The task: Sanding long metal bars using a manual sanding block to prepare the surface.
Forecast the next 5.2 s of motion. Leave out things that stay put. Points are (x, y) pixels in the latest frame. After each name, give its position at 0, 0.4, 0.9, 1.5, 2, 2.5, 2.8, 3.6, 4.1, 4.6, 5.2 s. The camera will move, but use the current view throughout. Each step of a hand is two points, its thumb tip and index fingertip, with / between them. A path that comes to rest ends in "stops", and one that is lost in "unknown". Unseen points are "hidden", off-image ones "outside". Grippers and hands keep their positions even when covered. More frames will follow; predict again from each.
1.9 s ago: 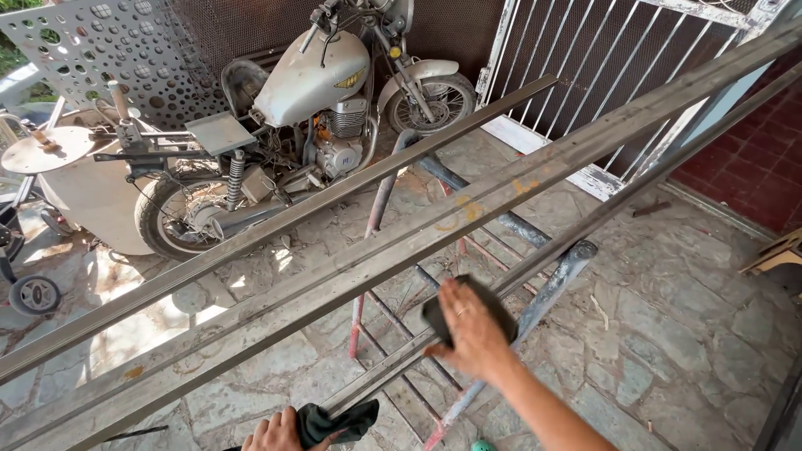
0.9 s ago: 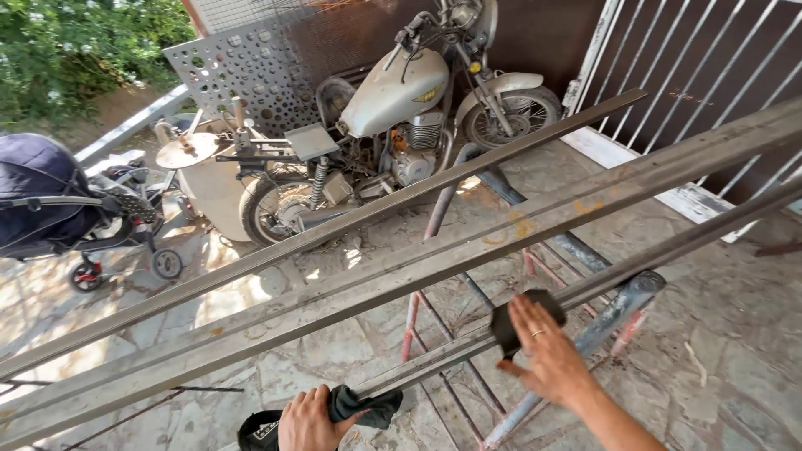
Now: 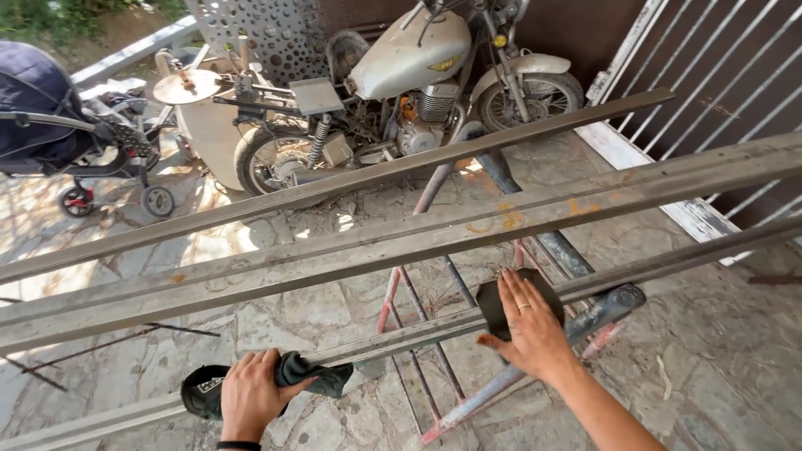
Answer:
dark sandpaper sheet: (520, 304) (506, 308) (522, 297) (492, 301) (427, 315) (413, 329) (470, 307) (497, 303) (464, 312) (472, 319) (455, 332)
dark cloth with white logo: (269, 381) (273, 379) (275, 380) (288, 373) (302, 369) (302, 371) (295, 372) (275, 374) (276, 378) (267, 382) (266, 376)
right hand: (477, 338)/(500, 277) (462, 351)/(484, 283) (475, 319)/(505, 260) (427, 303)/(478, 265) (375, 338)/(410, 284) (360, 361)/(407, 299) (395, 303)/(450, 269) (435, 312)/(482, 268) (414, 336)/(445, 276) (422, 363)/(456, 300) (400, 381)/(437, 309)

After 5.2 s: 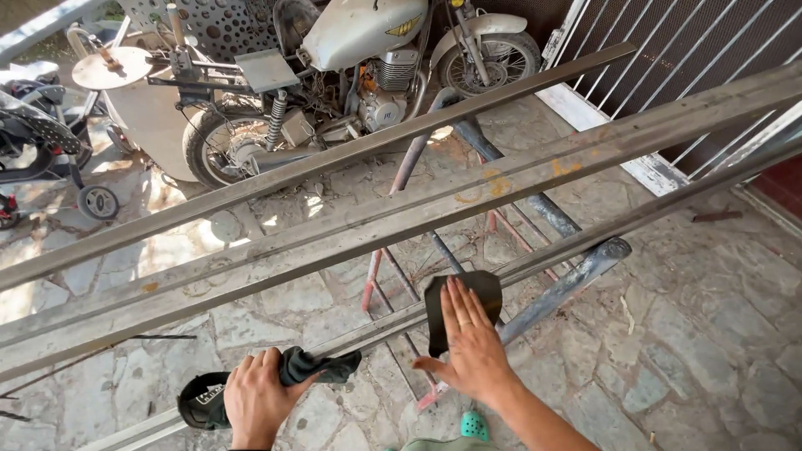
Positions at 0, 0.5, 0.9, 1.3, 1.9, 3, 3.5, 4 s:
dark sandpaper sheet: (462, 308) (460, 309) (401, 338) (352, 369) (368, 334) (372, 332) (347, 372) (399, 333)
dark cloth with white logo: (269, 378) (271, 384) (268, 387) (258, 392) (258, 390) (254, 388) (259, 389) (270, 393)
left hand: (319, 372)/(275, 372) (323, 374)/(278, 375) (315, 379)/(284, 371) (299, 383)/(287, 369) (302, 375)/(286, 369) (297, 370)/(282, 372) (310, 378)/(291, 361) (316, 395)/(284, 364)
right hand: (413, 364)/(443, 288) (412, 374)/(441, 299) (362, 415)/(378, 330) (308, 442)/(317, 351) (317, 369)/(339, 305) (288, 308)/(334, 292) (263, 361)/(287, 326) (340, 342)/(340, 304)

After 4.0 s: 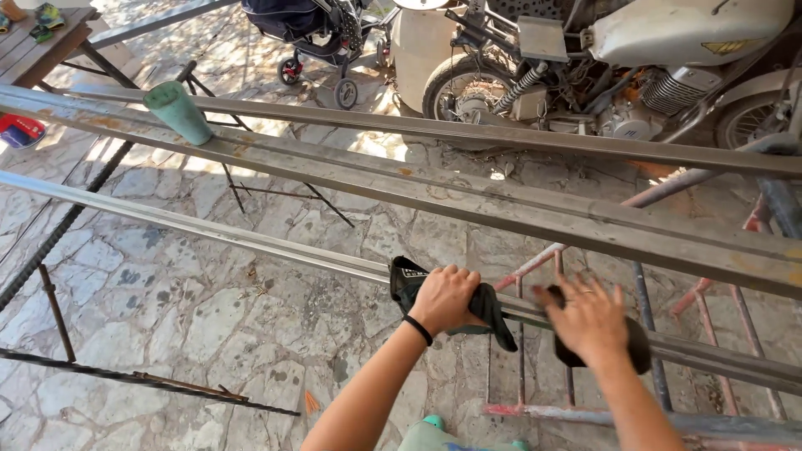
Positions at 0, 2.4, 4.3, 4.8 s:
dark sandpaper sheet: (600, 333) (528, 386) (155, 79) (169, 67)
dark cloth with white logo: (447, 301) (322, 265) hidden hidden
left hand: (480, 329)/(470, 287) (342, 302)/(335, 234) unknown
right hand: (540, 303)/(552, 273) (541, 375)/(571, 356) (153, 49)/(148, 56) (154, 39)/(165, 47)

